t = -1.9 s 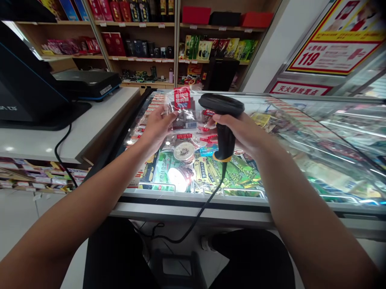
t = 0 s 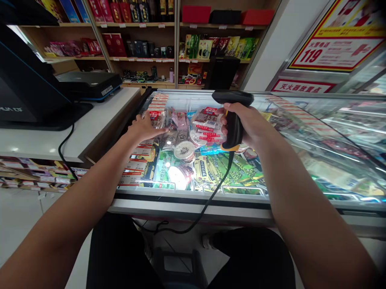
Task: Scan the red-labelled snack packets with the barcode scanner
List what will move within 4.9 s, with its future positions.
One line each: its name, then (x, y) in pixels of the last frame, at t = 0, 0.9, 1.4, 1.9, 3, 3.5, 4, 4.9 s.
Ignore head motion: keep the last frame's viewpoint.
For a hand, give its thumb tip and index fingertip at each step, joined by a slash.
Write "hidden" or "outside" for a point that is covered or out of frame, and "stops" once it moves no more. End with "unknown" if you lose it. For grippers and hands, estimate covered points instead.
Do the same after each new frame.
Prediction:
black and yellow barcode scanner: (233, 115) (230, 122) (225, 116) (213, 126) (212, 134) (234, 119) (231, 121) (224, 121)
red-labelled clear snack packet: (154, 120) (142, 125) stops
red-labelled clear snack packet: (206, 120) (206, 119) (197, 109) (171, 103) (167, 101) (171, 123) (171, 123) hidden
red-labelled clear snack packet: hidden hidden hidden hidden hidden (206, 121) (206, 121) (185, 118)
left hand: (167, 128)/(147, 111) (194, 128)/(195, 121) (192, 123)/(190, 125) (169, 105)/(163, 106) (160, 106)/(159, 106) (170, 132)/(171, 121) (180, 141)/(178, 133) (183, 121)/(182, 118)
right hand: (221, 104)/(222, 110) (217, 114)/(219, 118) (217, 107)/(211, 109) (200, 124)/(199, 126) (196, 128)/(204, 137) (223, 108)/(224, 116) (217, 115)/(218, 116) (211, 113)/(207, 113)

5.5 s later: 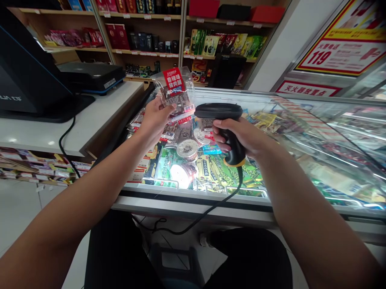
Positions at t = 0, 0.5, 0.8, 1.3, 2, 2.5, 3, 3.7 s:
black and yellow barcode scanner: (226, 129) (246, 111) (242, 116) (238, 122) (234, 120) (229, 130) (230, 130) hidden
red-labelled clear snack packet: (176, 93) (175, 113) (175, 122) (177, 119) hidden hidden hidden hidden
red-labelled clear snack packet: hidden (211, 121) (211, 121) (211, 121) (202, 120) (181, 100) (181, 99) (176, 121)
left hand: (176, 106)/(178, 97) (167, 113)/(166, 97) (173, 127)/(176, 116) (191, 136)/(184, 124) (196, 130)/(197, 116) (182, 119)/(182, 108) (181, 120)/(181, 108) (173, 129)/(174, 127)
right hand: (209, 124)/(219, 132) (239, 100)/(232, 113) unknown

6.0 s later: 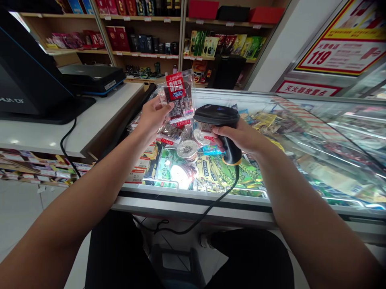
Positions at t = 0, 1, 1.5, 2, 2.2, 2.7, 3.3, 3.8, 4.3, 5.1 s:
black and yellow barcode scanner: (224, 130) (236, 127) (242, 116) (237, 118) (235, 119) (225, 132) (237, 125) (234, 126) (248, 111) (228, 128)
red-labelled clear snack packet: hidden (212, 126) (211, 121) (203, 115) (190, 108) (177, 104) (179, 122) (172, 123) stops
red-labelled clear snack packet: hidden hidden hidden hidden hidden hidden (210, 126) (211, 128) (214, 120) (177, 87)
right hand: (210, 132)/(218, 137) (224, 118)/(225, 122) (233, 109)/(229, 111) unknown

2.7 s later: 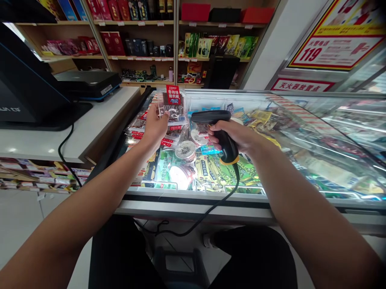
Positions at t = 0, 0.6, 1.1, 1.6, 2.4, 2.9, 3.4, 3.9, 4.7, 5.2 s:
black and yellow barcode scanner: (220, 132) (232, 124) (229, 125) (241, 110) (222, 127) (228, 123) (231, 127) (237, 118) (232, 122) (227, 128)
red-labelled clear snack packet: (173, 106) (175, 124) (168, 124) stops
red-labelled clear snack packet: hidden (206, 126) (207, 128) (209, 121) (170, 91) (157, 91) (149, 120) (143, 122) stops
red-labelled clear snack packet: hidden hidden hidden hidden hidden (207, 125) (207, 125) (211, 119) (179, 97) (175, 95)
left hand: (168, 112)/(168, 105) (180, 128)/(182, 120) (212, 143)/(206, 137) (207, 129)/(201, 129) (170, 105)/(170, 98) (150, 96)/(152, 96) (150, 115)/(148, 112) (209, 150)/(212, 142) (176, 109)/(177, 101) (172, 107)/(171, 100)
right hand: (208, 131)/(213, 133) (222, 120)/(222, 124) (218, 122)/(217, 122) (230, 109)/(222, 109) (207, 128)/(211, 131) (215, 119)/(218, 119) (217, 124)/(222, 126) (227, 114)/(224, 113) (218, 120)/(220, 122) (213, 130)/(218, 130)

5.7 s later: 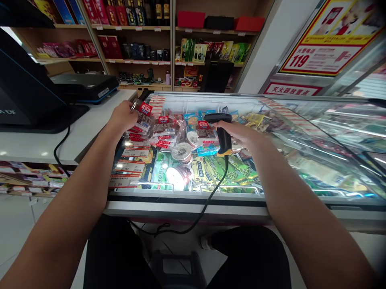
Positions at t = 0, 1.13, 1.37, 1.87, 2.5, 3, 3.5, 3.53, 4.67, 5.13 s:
black and yellow barcode scanner: (222, 131) (236, 119) (243, 114) (218, 127) (220, 126) (212, 129) (208, 130) stops
red-labelled clear snack packet: (142, 116) (137, 123) stops
red-labelled clear snack packet: (206, 132) (199, 118) (198, 114) (175, 90) (171, 89) (174, 111) (167, 124) (167, 124) hidden hidden
left hand: (138, 113)/(135, 111) (201, 134)/(198, 138) (200, 133)/(195, 134) (172, 113)/(170, 115) (169, 113)/(168, 113) (163, 123)/(164, 123) (159, 132)/(148, 133) (159, 132)/(148, 132) (162, 93)/(172, 114) (150, 94)/(165, 128)

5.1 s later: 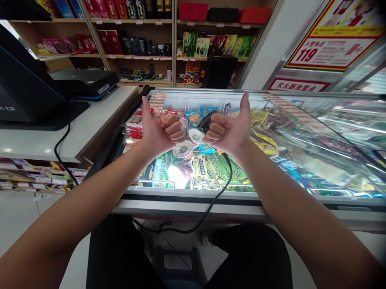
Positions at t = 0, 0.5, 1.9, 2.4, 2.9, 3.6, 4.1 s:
black and yellow barcode scanner: (207, 125) (207, 125) (211, 124) (218, 123) (237, 108) (184, 108) (195, 121)
red-labelled clear snack packet: (135, 122) (135, 122) (147, 117) (166, 120) hidden hidden hidden
red-labelled clear snack packet: hidden (168, 122) (168, 122) (189, 126) (202, 123) (202, 123) (209, 117)
left hand: (150, 90)/(166, 125) (150, 92)/(143, 107) (154, 119)/(140, 119) (167, 123)/(158, 121) unknown
right hand: (251, 85)/(230, 124) (205, 125)/(218, 118) (208, 112)/(200, 121) (217, 109)/(212, 117) (232, 94)/(223, 104) unknown

